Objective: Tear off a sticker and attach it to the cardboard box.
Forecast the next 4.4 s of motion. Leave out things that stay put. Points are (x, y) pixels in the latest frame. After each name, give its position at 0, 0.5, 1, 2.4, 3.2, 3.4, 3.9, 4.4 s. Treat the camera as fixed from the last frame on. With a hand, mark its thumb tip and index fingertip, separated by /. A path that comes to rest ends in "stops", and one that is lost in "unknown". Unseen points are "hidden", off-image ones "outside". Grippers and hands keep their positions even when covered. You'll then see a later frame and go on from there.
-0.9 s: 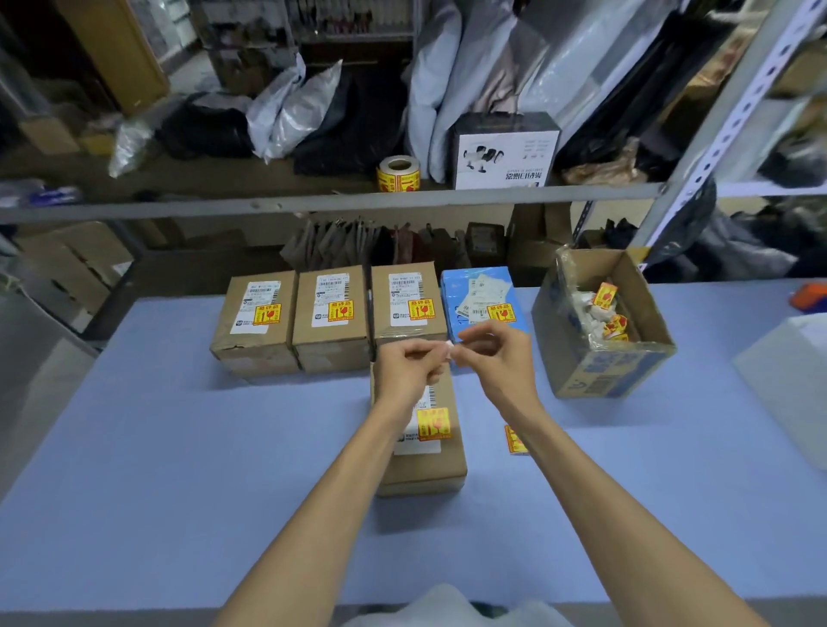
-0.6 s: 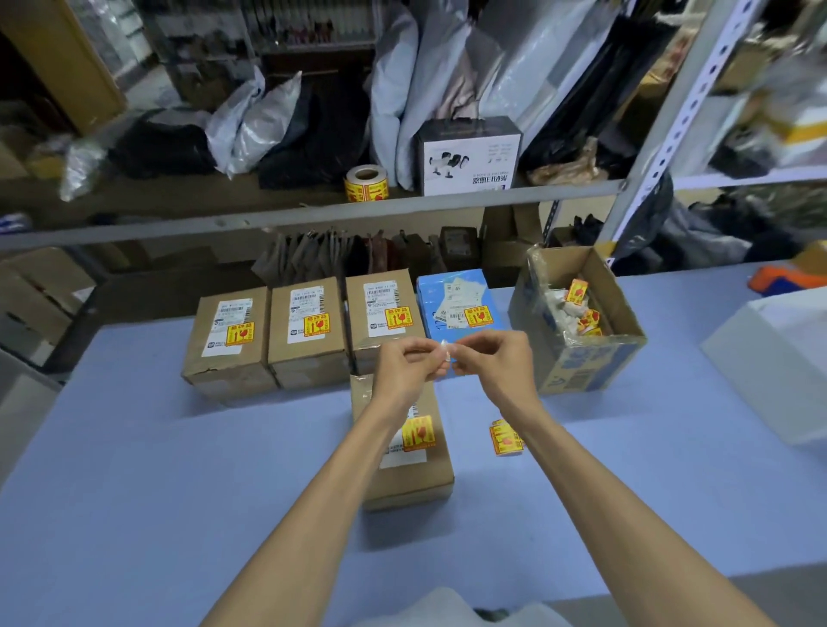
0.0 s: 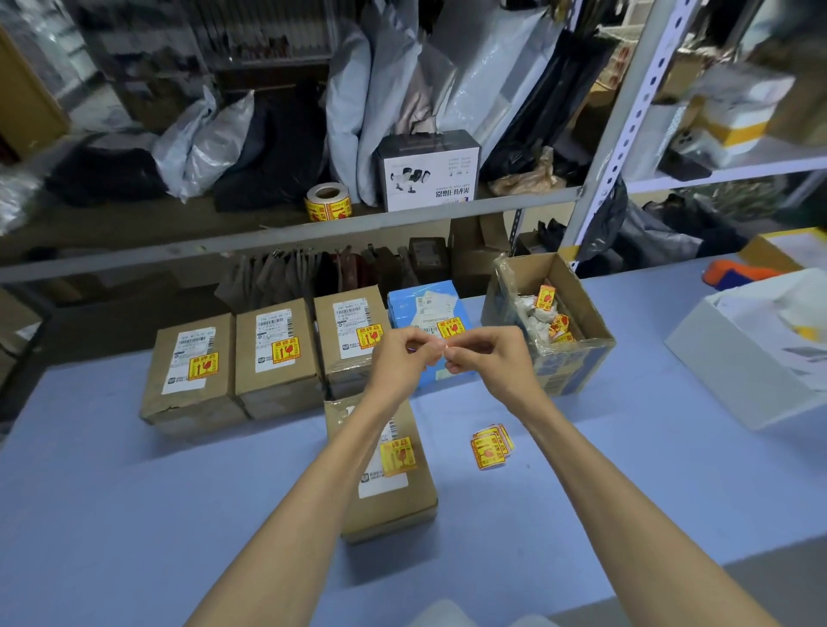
brown cardboard box with shipping label and yellow sticker: (381, 467) (381, 467) (381, 467) (381, 456) (63, 534) (34, 504) (57, 406) (63, 408)
small white sticker backing paper: (446, 344) (536, 303) hidden hidden hidden hidden hidden hidden
left hand: (440, 339)/(442, 346) (536, 306)/(534, 306) (551, 293)/(550, 283) (355, 475)/(330, 454) (2, 570)/outside outside (6, 431)/(4, 401) (20, 424)/(16, 399)
right hand: (448, 348)/(446, 342) (536, 307)/(536, 300) (590, 286)/(579, 288) (398, 453)/(409, 419) (59, 549)/(93, 478) (17, 516)/(64, 458) (51, 426)/(74, 394) (59, 424)/(81, 393)

